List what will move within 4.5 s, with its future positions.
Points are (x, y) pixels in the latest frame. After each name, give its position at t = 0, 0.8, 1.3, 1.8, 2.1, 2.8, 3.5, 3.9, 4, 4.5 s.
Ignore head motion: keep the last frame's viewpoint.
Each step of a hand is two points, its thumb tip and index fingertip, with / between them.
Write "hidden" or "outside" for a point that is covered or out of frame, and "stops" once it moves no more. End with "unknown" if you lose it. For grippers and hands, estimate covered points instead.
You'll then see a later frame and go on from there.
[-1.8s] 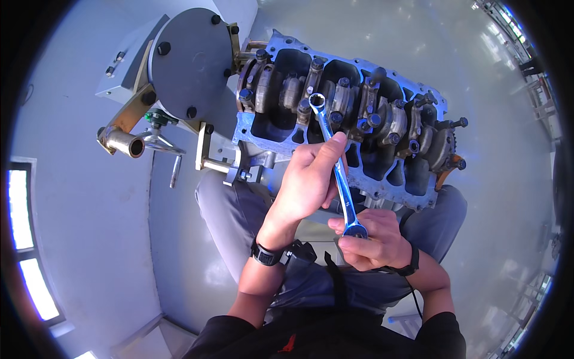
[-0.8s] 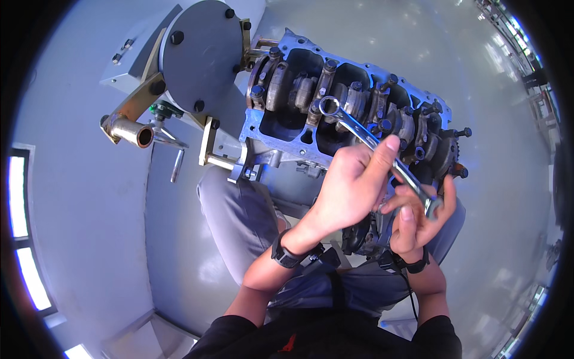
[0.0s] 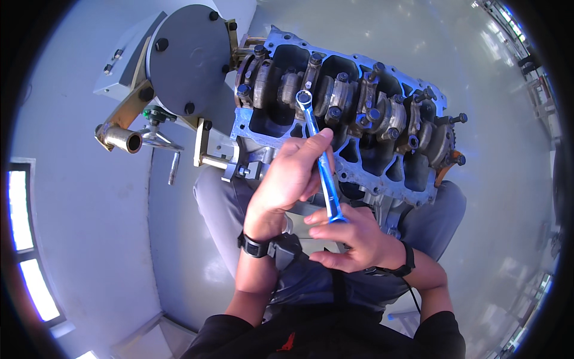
chrome combination wrench: (324, 163) (329, 165) (315, 170) (316, 165) (317, 169) (358, 148) hidden hidden hidden hidden
left hand: (322, 129)/(325, 178) (324, 133)/(332, 175) (312, 139)/(314, 183) (317, 134)/(314, 179) (316, 135)/(316, 184) (320, 105)/(332, 134) (408, 123)/(402, 146) (406, 126)/(399, 149) (403, 126)/(397, 148) (394, 125)/(390, 146)
right hand: (320, 252)/(318, 234) (335, 235)/(349, 210) (315, 247)/(324, 220) (312, 250)/(312, 225) (312, 248)/(315, 225) (380, 184)/(385, 172) (300, 206)/(308, 185) (299, 206)/(309, 189) (299, 208)/(309, 193) (286, 202)/(300, 192)

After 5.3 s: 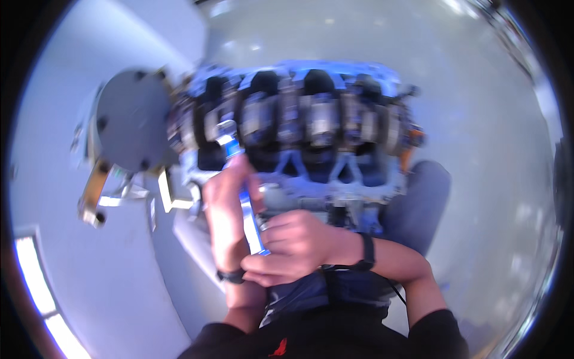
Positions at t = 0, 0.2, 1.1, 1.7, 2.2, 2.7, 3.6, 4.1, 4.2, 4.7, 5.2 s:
chrome combination wrench: (244, 196) (227, 213) (279, 151) (286, 145) (244, 196) (241, 205) (246, 206) (275, 173) (280, 161) (262, 185) (263, 190)
left hand: (221, 167)/(248, 190) (212, 175)/(239, 208) (264, 138)/(295, 144) (270, 134)/(299, 162) (227, 161)/(258, 195) (234, 164)/(252, 210) (232, 160)/(261, 203) (254, 149)/(289, 172) (259, 145)/(294, 157) (246, 151)/(276, 191) (248, 158)/(278, 194)
right hand: (254, 271)/(252, 264) (245, 279)/(241, 271) (361, 162)/(341, 135) (366, 149)/(348, 125) (276, 269)/(276, 261) (255, 278)/(246, 273) (272, 280)/(266, 258) (334, 212)/(332, 191) (348, 185)/(343, 168) (302, 259)/(308, 226) (302, 262)/(304, 231)

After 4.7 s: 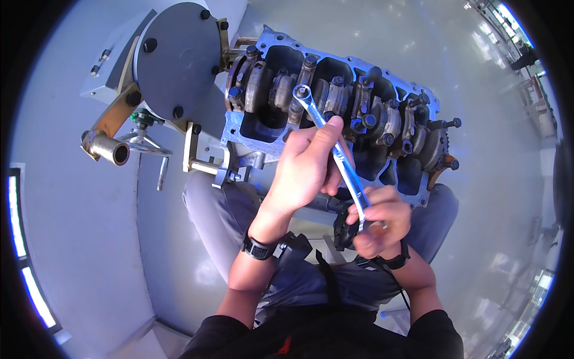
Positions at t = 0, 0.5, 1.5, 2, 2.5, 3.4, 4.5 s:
chrome combination wrench: (339, 156) (334, 161) (325, 166) (357, 144) (322, 171) hidden hidden
left hand: (335, 117)/(347, 167) (329, 125)/(346, 170) (323, 127)/(336, 177) (356, 123)/(386, 160) (322, 134)/(332, 183) (327, 107)/(337, 119) (314, 56)/(317, 73)
right hand: (353, 240)/(373, 208) (351, 244)/(364, 212) (326, 249)/(341, 222) (421, 205)/(415, 180) (326, 256)/(340, 232) (337, 213)/(339, 189) (286, 220)/(291, 203)

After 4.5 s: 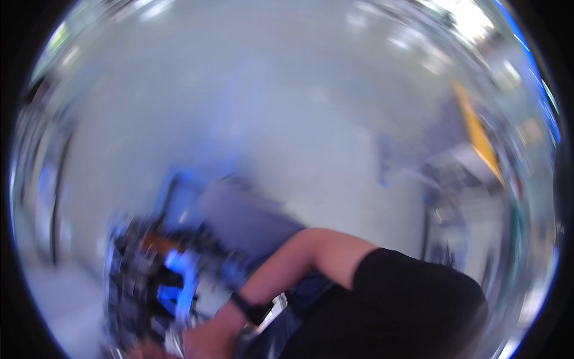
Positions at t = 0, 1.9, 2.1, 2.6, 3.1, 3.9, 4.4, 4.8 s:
chrome combination wrench: hidden hidden hidden hidden (187, 351) (154, 329) (177, 352) (177, 347)
left hand: (118, 340)/(125, 329) (120, 281)/(127, 269) (129, 272)/(133, 262) (147, 337)/(160, 330) (164, 345)/(177, 338) (145, 336)/(156, 323) (157, 349)/(180, 348) (159, 345)/(179, 340)
right hand: outside (181, 341)/(167, 326) (176, 334)/(167, 319) (179, 335)/(173, 320) outside/(212, 355) (189, 331)/(175, 317) outside outside/(207, 354)

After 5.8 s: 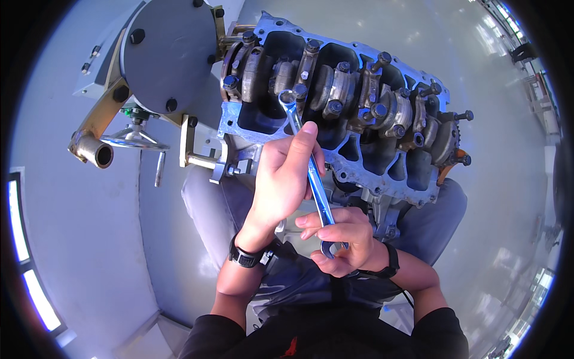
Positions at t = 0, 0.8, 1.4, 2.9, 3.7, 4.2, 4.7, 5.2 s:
chrome combination wrench: (312, 169) (319, 178) (338, 181) (291, 167) (309, 176) (306, 179) (325, 163) (357, 154)
left hand: (308, 123)/(320, 172) (320, 145)/(325, 187) (339, 143)/(337, 184) (282, 157)/(307, 164) (306, 120)/(322, 159) (309, 113)/(326, 152) (322, 132)/(336, 150) (331, 141)/(347, 148)
right hand: (314, 251)/(325, 230) (319, 261)/(326, 252) (326, 254)/(338, 243) (323, 226)/(311, 219) (315, 253)/(319, 230) (302, 258)/(304, 226) (343, 224)/(347, 196) (381, 223)/(387, 203)

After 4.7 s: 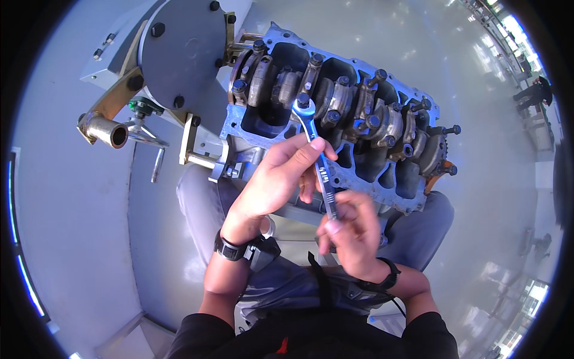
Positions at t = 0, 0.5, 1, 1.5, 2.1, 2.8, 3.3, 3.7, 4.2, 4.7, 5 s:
chrome combination wrench: (321, 168) (351, 160) (314, 174) (359, 150) (332, 171) (312, 174) (365, 138) (344, 163) (328, 180) (332, 167) (365, 142)
left hand: (320, 139)/(331, 157) (329, 147)/(342, 155) (310, 133)/(315, 161) (327, 138)/(337, 156) (321, 140)/(331, 157) (310, 131)/(321, 161) (353, 122)/(370, 139) (337, 140)/(346, 158) (329, 146)/(324, 161) (325, 138)/(324, 152) (338, 150)/(343, 154)
right hand: (335, 225)/(339, 200) (372, 224)/(377, 207) (307, 255)/(320, 227) (421, 219)/(398, 191) (344, 257)/(348, 226) (305, 262)/(306, 228) (446, 205)/(415, 165) (366, 225)/(391, 205) (313, 246)/(316, 232) (328, 234)/(333, 214) (406, 176)/(410, 161)

